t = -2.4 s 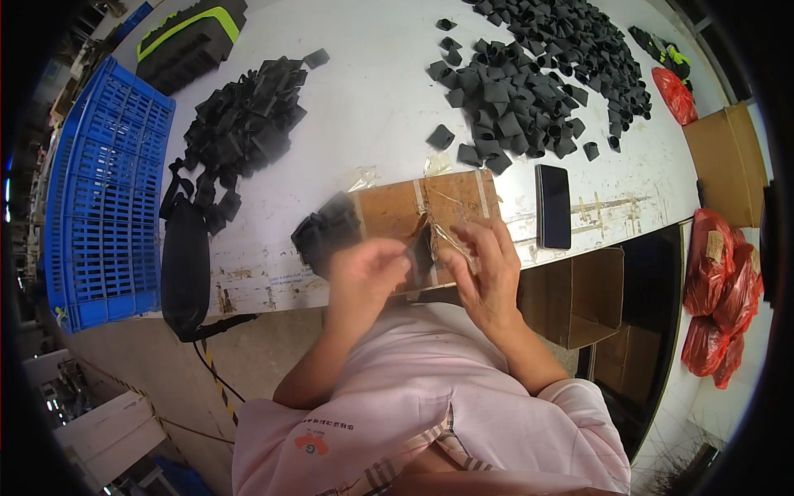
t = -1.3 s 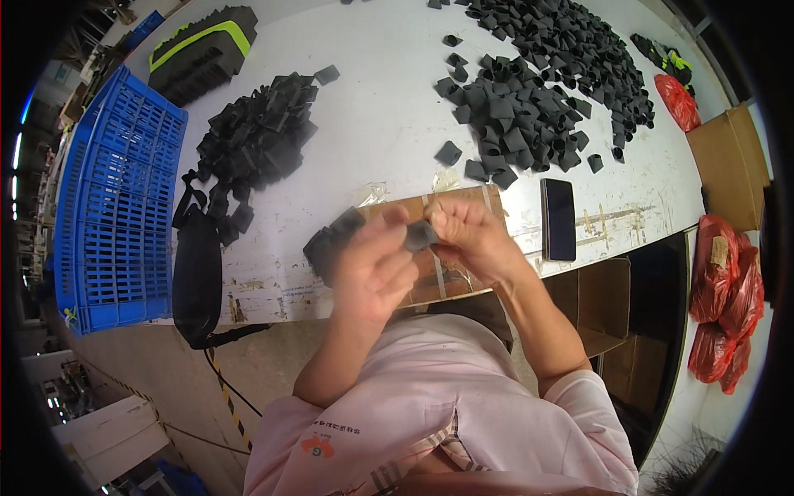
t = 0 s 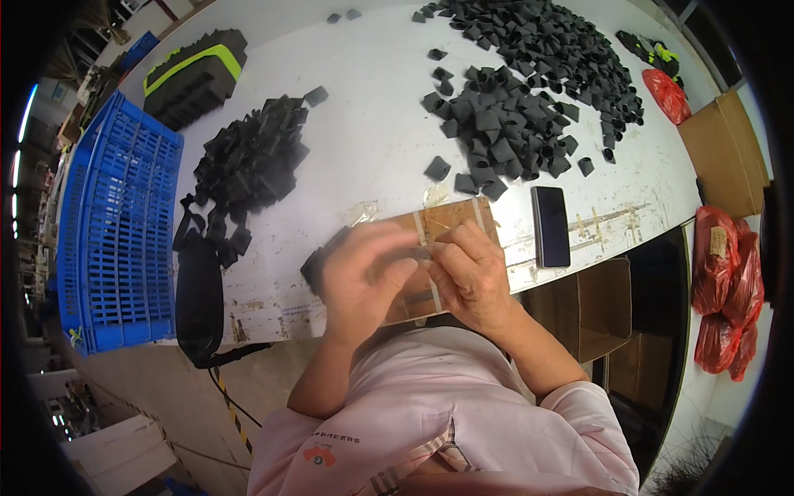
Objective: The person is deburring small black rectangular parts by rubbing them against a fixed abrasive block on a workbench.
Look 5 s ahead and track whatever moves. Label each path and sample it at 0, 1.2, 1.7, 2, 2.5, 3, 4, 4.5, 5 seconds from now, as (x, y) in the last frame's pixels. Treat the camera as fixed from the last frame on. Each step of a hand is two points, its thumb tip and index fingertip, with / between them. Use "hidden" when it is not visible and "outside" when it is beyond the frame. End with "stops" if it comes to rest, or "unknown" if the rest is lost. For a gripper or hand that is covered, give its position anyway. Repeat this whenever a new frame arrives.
small black fabric sleeve: hidden (495, 117) (498, 144) (487, 221) (432, 248) (432, 252) (425, 245) hidden hidden
left hand: (396, 253)/(397, 236) (524, 446)/(548, 398) (552, 456)/(567, 428) (411, 312)/(412, 297) (411, 245)/(417, 227) (409, 252)/(416, 239) (409, 249)/(413, 240) (362, 235)/(363, 226) (342, 240)/(337, 235)
right hand: (428, 269)/(431, 252) (488, 118)/(493, 108) (515, 138)/(499, 144) (504, 204)/(485, 224) (440, 233)/(430, 249) (432, 254)/(436, 238) (427, 256)/(431, 250) (470, 195)/(468, 216) (422, 287)/(425, 298)

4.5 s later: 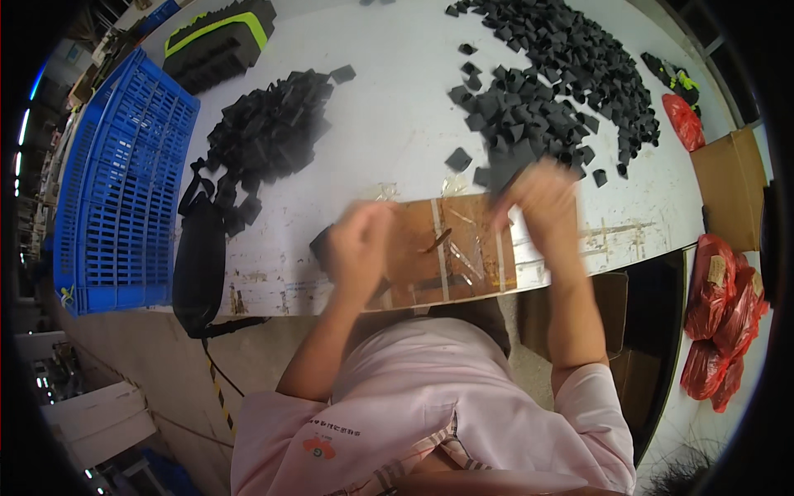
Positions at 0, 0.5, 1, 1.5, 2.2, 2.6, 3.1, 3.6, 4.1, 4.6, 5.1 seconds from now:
small black fabric sleeve: hidden hidden (424, 275) (433, 286) (429, 273) (441, 246) (437, 252) (449, 244) (438, 238) (430, 236) (441, 237)
left hand: (387, 214)/(388, 205) (358, 219)/(354, 213) (416, 296)/(414, 293) (415, 281)/(419, 278) (413, 267)/(411, 254) (412, 239)/(426, 212) (412, 245)/(418, 221) (434, 242)/(438, 231) (393, 229)/(401, 216) (412, 240)/(411, 229) (431, 237)/(434, 228)
right hand: (507, 186)/(499, 206) (439, 274)/(438, 285) (436, 258)/(415, 270) (441, 272)/(429, 276) (433, 268)/(435, 267) (463, 221)/(463, 246) (451, 231)/(445, 248) (437, 267)/(456, 235) (441, 254)/(450, 237) (450, 247)/(457, 236) (452, 248)/(456, 235)

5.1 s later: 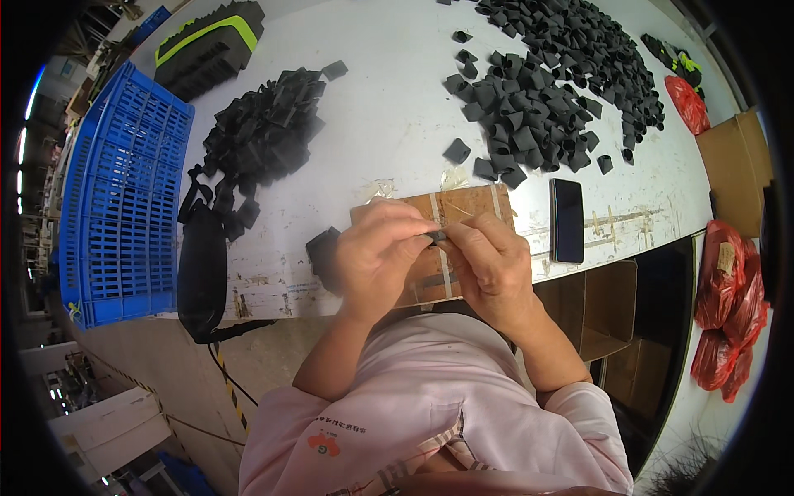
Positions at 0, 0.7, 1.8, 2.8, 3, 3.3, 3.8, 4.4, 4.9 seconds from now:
small black fabric sleeve: (435, 236) (456, 255) hidden hidden hidden hidden hidden hidden hidden
small black fabric sleeve: hidden hidden hidden (441, 280) (444, 278) (430, 249) (437, 268) (441, 237) (420, 236)
left hand: (425, 237)/(428, 227) (440, 276)/(431, 257) (374, 280)/(369, 270) (427, 284)/(428, 277) (439, 279)/(435, 275) (427, 263)/(423, 260) (414, 263)/(411, 245) (422, 226)/(416, 189) (391, 235)/(393, 227)
right hand: (449, 247)/(452, 234) (472, 263)/(458, 279) (460, 260)/(459, 258) (448, 263)/(443, 267) (448, 279)/(456, 263) (446, 268)/(440, 253) (452, 257)/(451, 272) (458, 236)/(468, 212) (438, 246)/(451, 233)

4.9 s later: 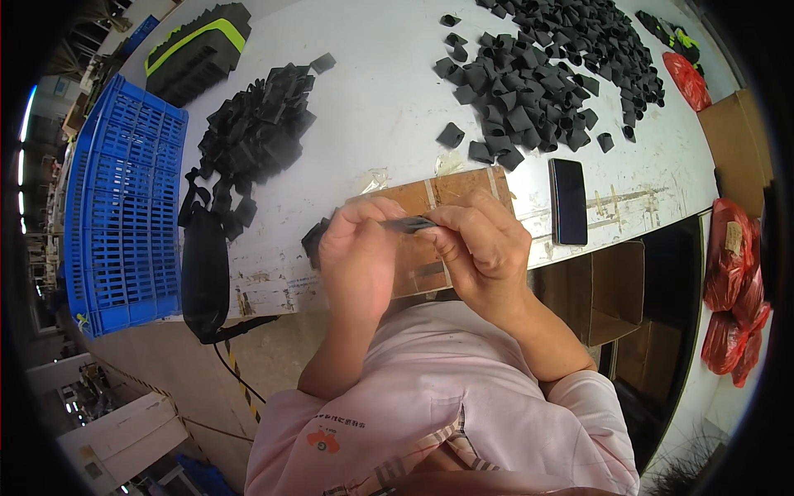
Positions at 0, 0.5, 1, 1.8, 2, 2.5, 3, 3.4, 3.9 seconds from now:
small black fabric sleeve: (407, 224) (409, 222) (433, 215) (409, 258) (417, 273) hidden hidden hidden hidden
small black fabric sleeve: hidden hidden hidden hidden hidden hidden (373, 251) (413, 256) (420, 254)
left hand: (377, 225)/(378, 217) (378, 213)/(382, 211) (418, 217)/(417, 208) (379, 237)/(394, 229) (392, 258)/(406, 248) (335, 252)/(323, 245) (355, 265)/(360, 256) (395, 272)/(397, 262) (406, 262)/(406, 260)
right hand: (427, 233)/(439, 219) (428, 226)/(435, 222) (429, 227)/(438, 222) (436, 271)/(438, 246) (438, 273)/(430, 259) (579, 116)/(584, 98) (392, 261)/(392, 267) (419, 256)/(411, 257) (424, 270)/(426, 257)

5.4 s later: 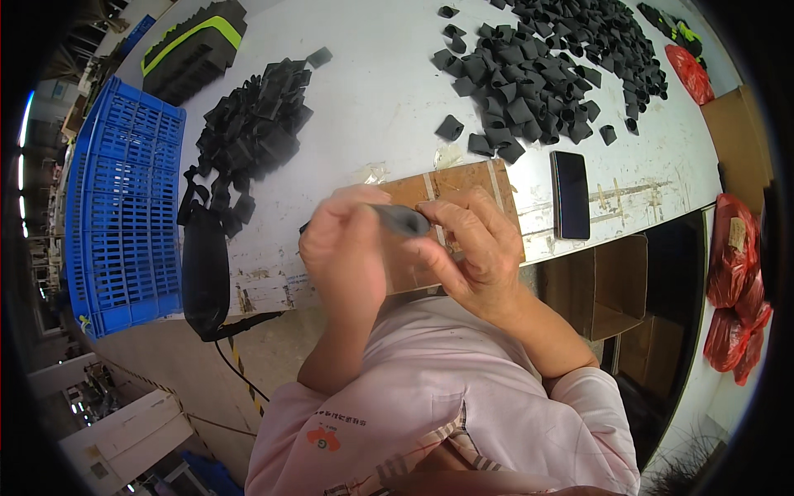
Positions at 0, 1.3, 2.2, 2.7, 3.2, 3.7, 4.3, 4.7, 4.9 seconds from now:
small black fabric sleeve: (402, 221) (531, 109) hidden hidden hidden hidden hidden hidden hidden
small black fabric sleeve: hidden hidden (401, 261) (412, 271) (422, 246) (420, 233) (428, 228) (398, 219) (408, 228)
left hand: (377, 216)/(377, 207) (341, 217)/(334, 196) (383, 284)/(380, 273) (401, 273)/(403, 267) (408, 254)/(403, 247) (386, 233)/(392, 209) (416, 224)/(416, 207) (354, 211)/(365, 208) (373, 228)/(378, 226)
right hand: (410, 248)/(427, 209) (522, 132)/(494, 150) (413, 238)/(405, 251) (411, 261)/(418, 271) (427, 250)/(430, 239) (446, 193)/(446, 228) (418, 261)/(439, 209) (429, 224)/(430, 203) (435, 231)/(435, 214)

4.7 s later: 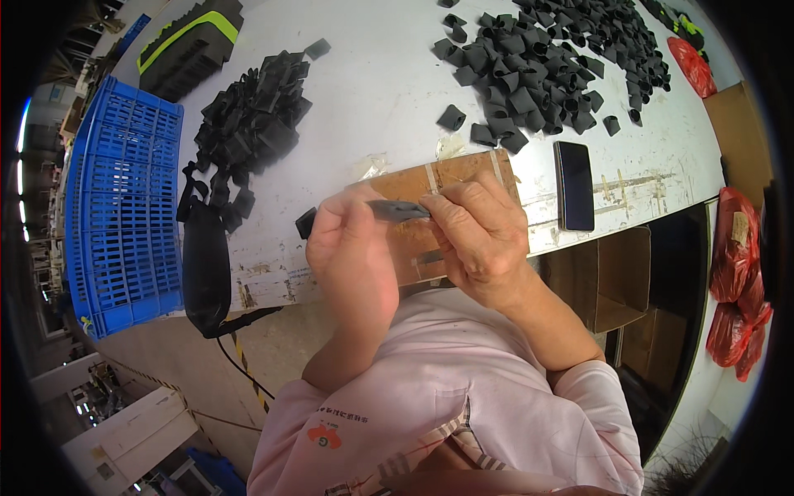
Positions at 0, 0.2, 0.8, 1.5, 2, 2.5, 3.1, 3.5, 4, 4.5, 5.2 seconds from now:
small black fabric sleeve: hidden hidden hidden (417, 262) (415, 255) (422, 244) (431, 246) (423, 231) (424, 218) (405, 213) (419, 211)
left hand: (353, 203)/(365, 200) (374, 221)/(379, 219) (379, 213)/(358, 208) (382, 272)/(392, 255) (408, 258)/(411, 256) (411, 253)/(413, 255) (415, 253)/(414, 229) (389, 224)/(397, 199) (415, 216)/(407, 173) (368, 222)/(373, 204) (425, 216)/(416, 194)
right hand: (431, 216)/(433, 194) (438, 223)/(437, 206) (449, 228)/(447, 232) (427, 233)/(424, 247) (415, 271)/(424, 251) (433, 256)/(439, 239) (437, 238)/(440, 234) (442, 203)/(446, 234) (451, 215)/(462, 180) (415, 228)/(426, 197) (434, 212)/(433, 195)

